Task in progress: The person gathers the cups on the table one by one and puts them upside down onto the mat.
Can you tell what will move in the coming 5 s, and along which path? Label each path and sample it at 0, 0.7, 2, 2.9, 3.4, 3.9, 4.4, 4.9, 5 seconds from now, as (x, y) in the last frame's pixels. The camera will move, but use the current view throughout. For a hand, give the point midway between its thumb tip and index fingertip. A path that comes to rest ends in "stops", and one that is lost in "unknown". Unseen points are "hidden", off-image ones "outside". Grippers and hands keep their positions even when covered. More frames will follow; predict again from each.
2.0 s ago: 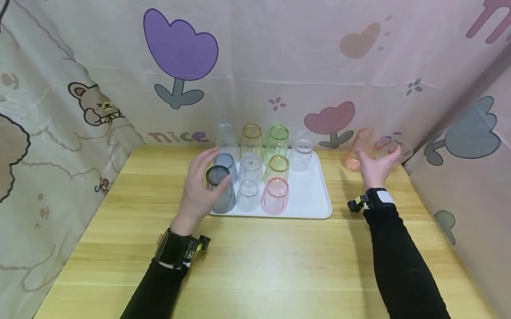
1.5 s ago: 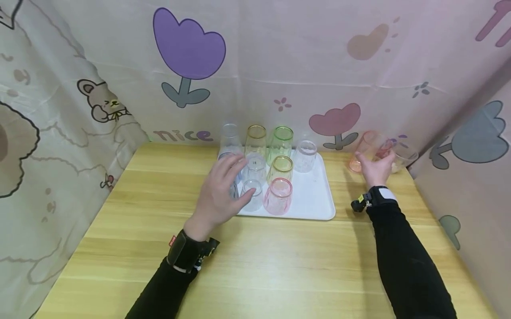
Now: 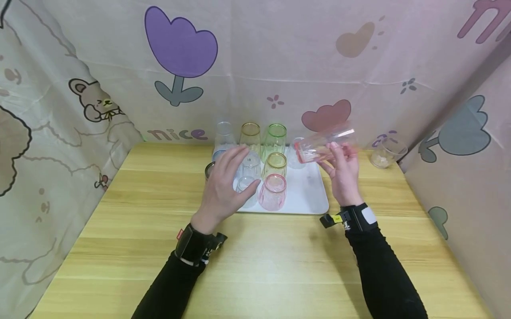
tall pink translucent cup: (324, 144) (286, 160) (284, 154) (310, 160) (308, 163) (305, 169) (302, 165) stops
left hand: (257, 166) (270, 170) (279, 158) (326, 150) (326, 161) (319, 163) (325, 155) (296, 129) (282, 126)
right hand: (342, 143) (299, 157) (315, 160) (331, 183) (330, 188) stops

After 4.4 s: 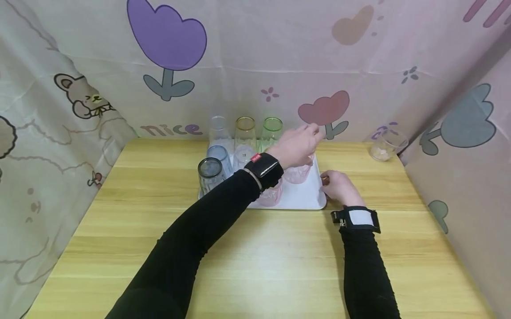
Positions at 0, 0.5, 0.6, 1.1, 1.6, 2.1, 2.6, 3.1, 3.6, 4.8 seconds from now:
tall clear cup: (388, 146) (388, 146) (388, 146) (388, 146) (388, 146) (388, 146) (388, 146) (388, 146) (386, 146) (374, 124)
left hand: (322, 150) (290, 124) (275, 121) (196, 131) (198, 169) (202, 176) stops
right hand: (327, 184) (328, 184) (327, 184) (327, 184) (329, 179) (352, 149) (394, 138) (406, 143) (403, 140) (396, 120)

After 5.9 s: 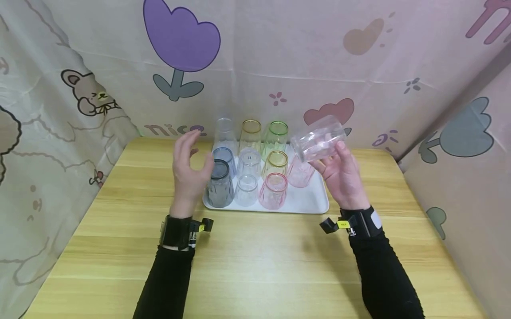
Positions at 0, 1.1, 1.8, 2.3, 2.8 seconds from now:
tall clear cup: (318, 139) (270, 165) (283, 154) (302, 165) (313, 185)
left hand: (207, 142) (269, 171) (276, 161) (304, 166) (319, 181)
right hand: (337, 133) (286, 157) (320, 143) (350, 140) (334, 167)

